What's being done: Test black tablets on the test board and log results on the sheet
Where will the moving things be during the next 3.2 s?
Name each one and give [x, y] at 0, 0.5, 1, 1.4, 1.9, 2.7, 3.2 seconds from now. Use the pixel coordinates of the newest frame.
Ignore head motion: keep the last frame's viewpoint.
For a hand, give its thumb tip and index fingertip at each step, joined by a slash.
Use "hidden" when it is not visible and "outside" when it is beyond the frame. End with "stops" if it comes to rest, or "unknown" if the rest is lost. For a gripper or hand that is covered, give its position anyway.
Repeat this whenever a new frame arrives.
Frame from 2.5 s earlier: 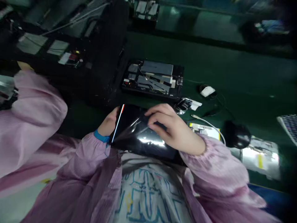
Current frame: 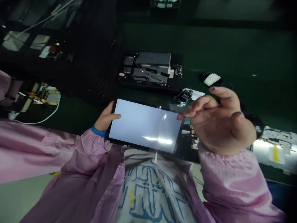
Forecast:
left hand: [123, 114]/[122, 100] [105, 103]/[123, 99] stops
right hand: [229, 114]/[212, 94] [139, 140]/[133, 124] [185, 143]/[184, 135] [179, 146]/[188, 125] [177, 146]/[185, 123] [176, 146]/[184, 124] [176, 145]/[187, 123]

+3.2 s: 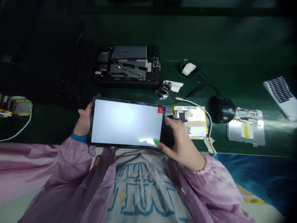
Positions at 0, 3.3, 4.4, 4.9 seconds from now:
white USB cable: [205, 110] [212, 116] [204, 119] [206, 117]
right hand: [159, 141]/[166, 117] [174, 126]/[172, 124] [168, 127]/[166, 127] [170, 126]/[169, 131]

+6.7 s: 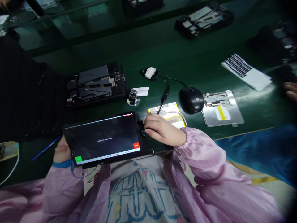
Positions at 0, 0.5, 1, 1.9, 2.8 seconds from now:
black mouse cable with adapter: [165, 96] [165, 95] [159, 95] [157, 94] [150, 99]
right hand: [145, 130]/[146, 133] [145, 131]/[143, 130] [144, 131]/[141, 130] [140, 130]/[143, 133] [140, 135]/[140, 135]

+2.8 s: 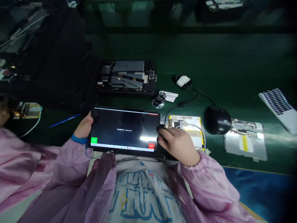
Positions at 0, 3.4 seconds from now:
left hand: [91, 115]/[104, 108] [94, 125]/[101, 110]
right hand: [160, 135]/[159, 134] [135, 150]/[138, 131]

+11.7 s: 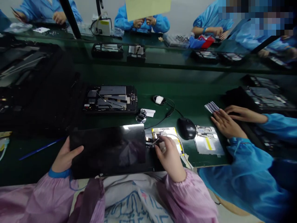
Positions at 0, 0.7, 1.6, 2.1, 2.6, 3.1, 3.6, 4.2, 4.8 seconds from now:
black tablet: hidden [117, 159] [116, 152] stops
blue pen: [40, 149] [40, 149] [104, 195] [94, 182] [120, 168] [120, 164] [112, 163] [110, 165] [110, 169]
right hand: [157, 145]/[156, 138] [151, 158]/[139, 153] [119, 186]/[114, 166] [130, 167]/[135, 180] [149, 121]/[148, 124] [145, 125]/[145, 126] [136, 156]/[133, 157] [136, 159]/[134, 161] [135, 164]/[134, 165]

